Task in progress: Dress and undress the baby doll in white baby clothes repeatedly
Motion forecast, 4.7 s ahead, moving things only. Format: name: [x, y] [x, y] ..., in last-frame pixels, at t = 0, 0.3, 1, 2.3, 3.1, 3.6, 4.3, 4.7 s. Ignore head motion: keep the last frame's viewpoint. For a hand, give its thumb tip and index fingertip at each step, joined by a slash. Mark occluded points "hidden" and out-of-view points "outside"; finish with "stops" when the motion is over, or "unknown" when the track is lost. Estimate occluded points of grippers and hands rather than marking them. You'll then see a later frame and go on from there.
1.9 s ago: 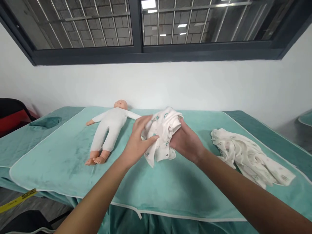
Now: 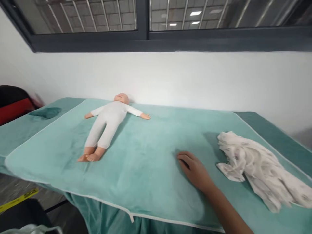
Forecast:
white long-sleeved baby shirt: [249, 159] [249, 159] [252, 164] [142, 153] [163, 154] [173, 171] [170, 148] [170, 145]
crumpled white baby pants: [280, 185] [280, 185] [280, 185] [269, 192] [263, 185] stops
right hand: [181, 161]/[176, 161] [186, 162]/[181, 158] [246, 134]/[240, 135] [220, 156]/[216, 141] [213, 142]/[201, 137] [217, 146]/[211, 142] [196, 131]/[196, 132] [197, 132]/[198, 130]

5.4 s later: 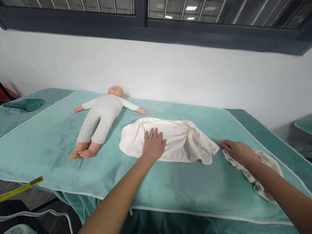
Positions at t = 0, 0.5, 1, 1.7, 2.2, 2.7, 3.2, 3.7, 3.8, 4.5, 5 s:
white long-sleeved baby shirt: [170, 140] [168, 140] [169, 140] [167, 140] [167, 140] [168, 140] [167, 140] [167, 141] [167, 141] [167, 141] [162, 143]
left hand: [165, 140]/[162, 134] [163, 137]/[161, 130] [163, 136]/[161, 130] [162, 136]/[161, 131] [161, 135]/[161, 132] [161, 136]/[161, 132] [161, 136]/[161, 132] [161, 135]/[161, 132] [160, 135]/[161, 132] [160, 135]/[160, 132] [159, 130]/[159, 126]
right hand: [220, 145]/[223, 150] [197, 136]/[199, 136] [212, 122]/[211, 120] [188, 126]/[188, 128] [191, 141]/[193, 134] [193, 140]/[193, 134] [188, 124]/[185, 127] [191, 127]/[189, 127] [194, 128]/[194, 126] [210, 130]/[210, 127] [164, 126]/[164, 123]

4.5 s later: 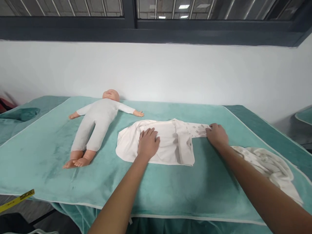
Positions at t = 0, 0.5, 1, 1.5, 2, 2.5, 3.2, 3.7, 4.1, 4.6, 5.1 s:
white long-sleeved baby shirt: [165, 142] [160, 145] [159, 145] [154, 142] [156, 143] [156, 144] [154, 144] [158, 144] [156, 144] [157, 142] [159, 142]
left hand: [158, 138]/[158, 134] [156, 132]/[157, 127] [154, 128]/[154, 125] [147, 168]/[151, 158] [139, 161]/[143, 160] [127, 154]/[130, 153] [113, 130]/[113, 125] [130, 138]/[130, 135] [134, 152]/[130, 151] [131, 154]/[131, 157] [132, 158]/[132, 158]
right hand: [209, 129]/[209, 126] [162, 127]/[161, 125] [159, 127]/[160, 122] [157, 147]/[158, 136] [181, 170]/[177, 162] [190, 169]/[187, 165] [187, 169]/[184, 164] [188, 168]/[185, 163] [177, 165]/[173, 159] [142, 148]/[138, 144] [140, 148]/[143, 137]

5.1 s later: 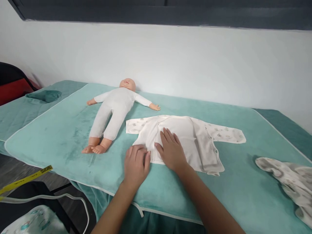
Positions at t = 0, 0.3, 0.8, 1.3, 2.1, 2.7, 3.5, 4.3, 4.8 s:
left hand: [149, 153]/[149, 154] [158, 157]/[154, 155] [155, 156]/[151, 164] [152, 155]/[149, 165] [150, 154]/[147, 163] [149, 153]/[146, 162] [148, 154]/[145, 164] [142, 148]/[143, 143] [141, 148]/[144, 146]
right hand: [156, 144]/[159, 133] [158, 140]/[161, 129] [157, 140]/[156, 129] [160, 128]/[164, 120] [184, 138]/[193, 130] [181, 132]/[187, 124] [183, 148]/[190, 137] [213, 169]/[205, 152] [205, 130]/[208, 132]

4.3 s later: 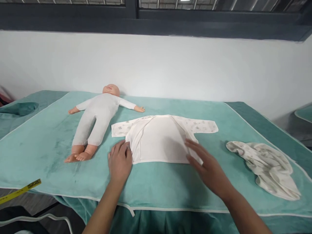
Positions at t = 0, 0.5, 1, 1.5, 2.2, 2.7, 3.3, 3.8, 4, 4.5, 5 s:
left hand: [128, 149]/[130, 144] [128, 149]/[131, 146] [128, 148]/[131, 146] [128, 149]/[131, 146] [128, 149]/[131, 147] [128, 149]/[131, 147] [128, 148]/[131, 147] [128, 149]/[131, 147] [128, 149]/[131, 147] [128, 149]/[131, 147] [141, 155]/[143, 145]
right hand: [189, 157]/[184, 143] [185, 125]/[188, 126] [183, 130]/[189, 132] [177, 136]/[183, 136] [190, 132]/[189, 133] [180, 123]/[181, 123] [181, 119]/[181, 119] [190, 146]/[194, 139] [193, 149]/[194, 141] [200, 147]/[199, 141] [176, 157]/[178, 142]

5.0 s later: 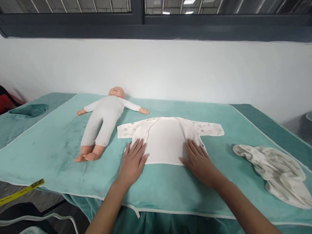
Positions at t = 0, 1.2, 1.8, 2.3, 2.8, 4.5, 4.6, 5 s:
white long-sleeved baby shirt: [166, 140] [165, 141] [167, 142] [164, 142] [164, 142] [164, 142] [164, 142] [151, 146]
baby doll: [108, 111] [108, 111] [108, 111] [108, 111] [107, 109] [176, 132] stops
left hand: [146, 157]/[148, 146] [146, 160]/[148, 162] [144, 161]/[145, 155] [108, 148]/[114, 142] [99, 113]/[103, 113] unknown
right hand: [181, 160]/[183, 144] [146, 120]/[144, 119] [146, 122]/[147, 117] [142, 107]/[145, 106] unknown

